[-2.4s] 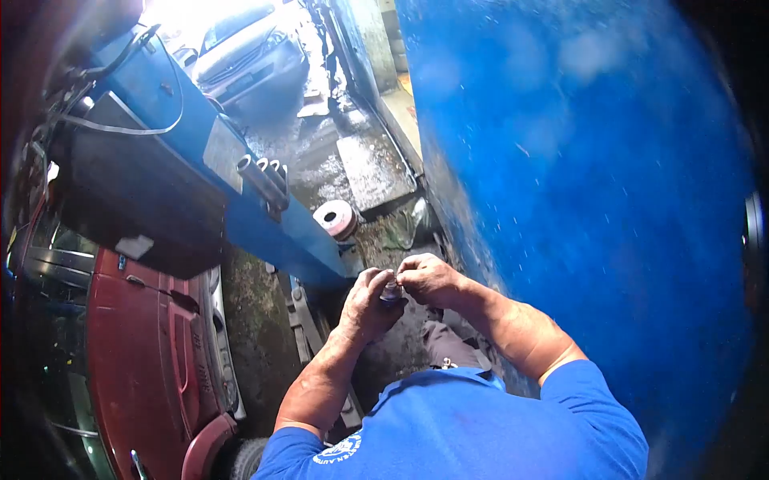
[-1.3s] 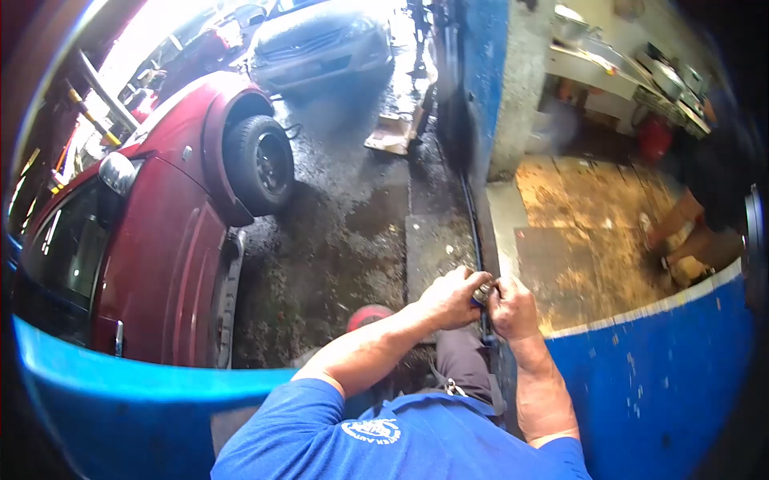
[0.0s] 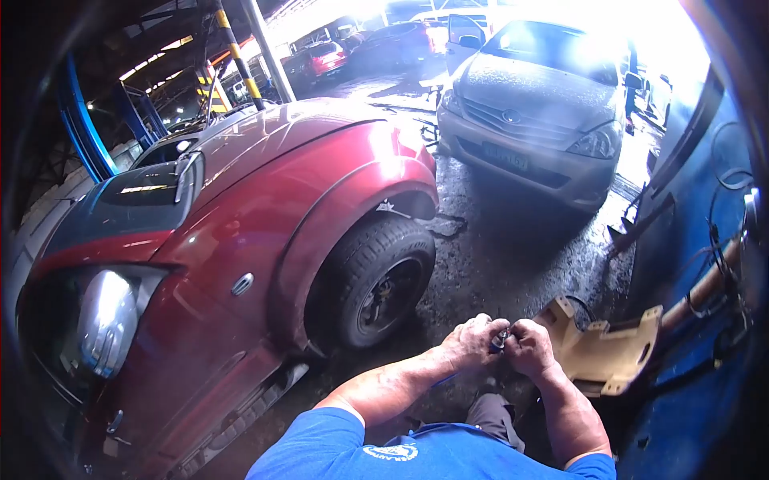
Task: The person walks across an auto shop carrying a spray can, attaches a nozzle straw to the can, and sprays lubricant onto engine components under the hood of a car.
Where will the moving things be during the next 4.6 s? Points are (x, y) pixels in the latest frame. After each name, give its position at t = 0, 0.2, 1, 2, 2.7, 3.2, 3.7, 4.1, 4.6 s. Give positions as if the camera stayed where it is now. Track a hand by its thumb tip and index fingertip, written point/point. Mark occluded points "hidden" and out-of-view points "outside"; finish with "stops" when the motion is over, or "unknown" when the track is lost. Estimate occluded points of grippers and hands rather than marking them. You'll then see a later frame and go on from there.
blue and yellow spray can with red straw: (499, 340) (506, 265) (483, 124) (400, 99) (362, 86) (353, 82) (353, 78) (348, 77) (334, 77)
left hand: (500, 350)/(505, 320) (507, 271)/(510, 251) (485, 132)/(483, 119) (397, 94)/(388, 97) (359, 84)/(355, 85) (347, 80)/(347, 81) (348, 76)/(348, 77) (344, 75)/(344, 76) (331, 75)/(329, 76)
right hand: (510, 334)/(514, 333) (517, 258)/(515, 260) (489, 115)/(489, 114) (404, 101)/(400, 102) (367, 90)/(364, 86) (357, 86)/(355, 82) (356, 80)/(355, 77) (351, 78)/(349, 76) (337, 78)/(335, 77)

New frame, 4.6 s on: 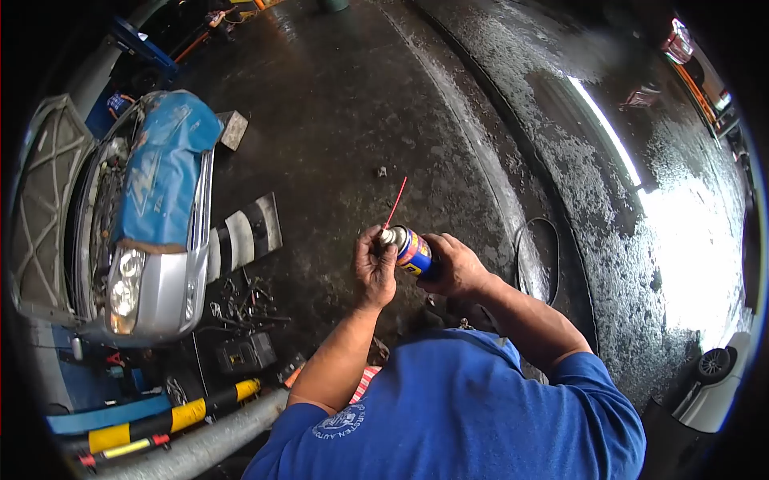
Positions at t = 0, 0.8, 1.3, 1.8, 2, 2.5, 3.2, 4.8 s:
blue and yellow spray can with red straw: (411, 252) (362, 30) outside outside outside outside outside outside
left hand: (391, 246)/(379, 224) (354, 26)/(342, 23) outside outside outside outside outside outside
right hand: (425, 279)/(426, 233) (369, 43)/(369, 29) outside outside outside outside outside outside

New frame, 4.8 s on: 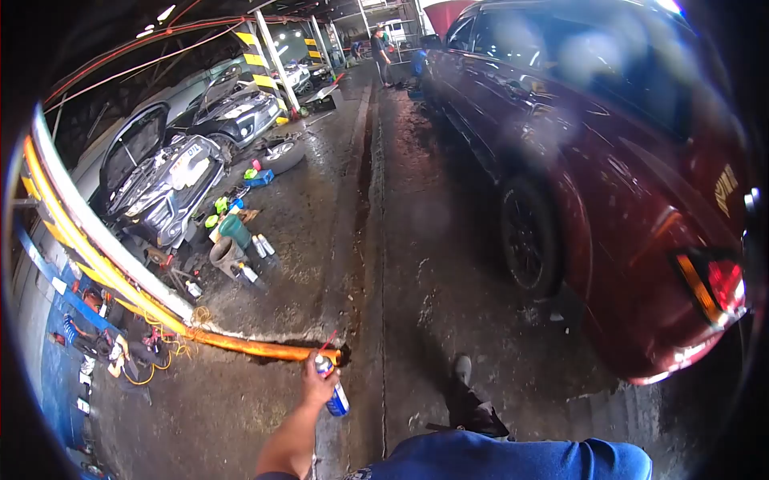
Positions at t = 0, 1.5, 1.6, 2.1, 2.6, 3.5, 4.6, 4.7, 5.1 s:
blue and yellow spray can with red straw: (333, 390) (358, 124) (359, 120) (364, 96) (371, 74) (399, 56) (438, 47) (441, 47) (449, 44)
left hand: (338, 371)/(316, 353) (357, 121)/(348, 118) (359, 118)/(350, 114) (364, 95)/(358, 92) (371, 74)/(366, 71) (400, 57)/(399, 52) (440, 48)/(440, 44) (443, 49)/(444, 45) (450, 45)/(452, 42)
right hand: (533, 439)/(537, 430) (423, 125)/(430, 127) (407, 101)/(413, 103) (420, 111)/(424, 114) (412, 86)/(416, 88) (417, 81)/(421, 84) (441, 55)/(445, 56) (447, 54)/(450, 55) (452, 49)/(455, 49)

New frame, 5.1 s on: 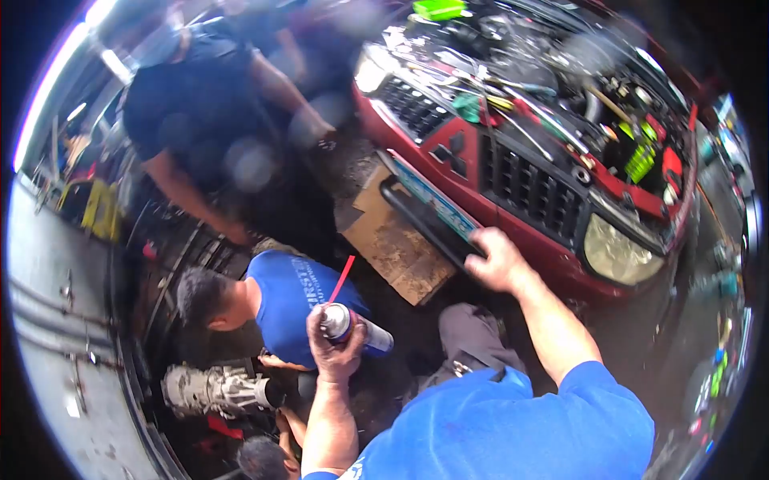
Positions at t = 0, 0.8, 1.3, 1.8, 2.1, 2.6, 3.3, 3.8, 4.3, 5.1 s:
blue and yellow spray can with red straw: (361, 331) (385, 144) (457, 18) (500, 19) (511, 29) (519, 52) (531, 70) (515, 104) (507, 114) hidden
left hand: (360, 326)/(322, 306) (378, 135)/(351, 105) (452, 11)/outside (499, 28)/(511, 14) (505, 39)/(522, 25) (510, 59)/(530, 50) (523, 75)/(541, 68) (514, 107)/(524, 113) (509, 119)/(519, 125) (513, 115)/(523, 122)
right hand: (475, 257)/(480, 232) (570, 160)/(586, 150) (565, 103)/(576, 104) (557, 82)/(569, 87) stops

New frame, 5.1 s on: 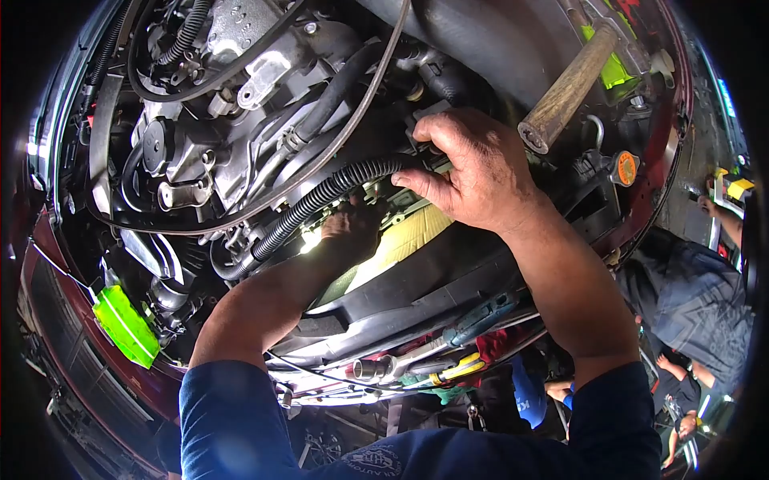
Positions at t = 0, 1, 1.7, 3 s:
left hand: (371, 222)/(381, 195) (406, 244)/(410, 223) (423, 244)/(427, 205) (415, 235)/(426, 217)

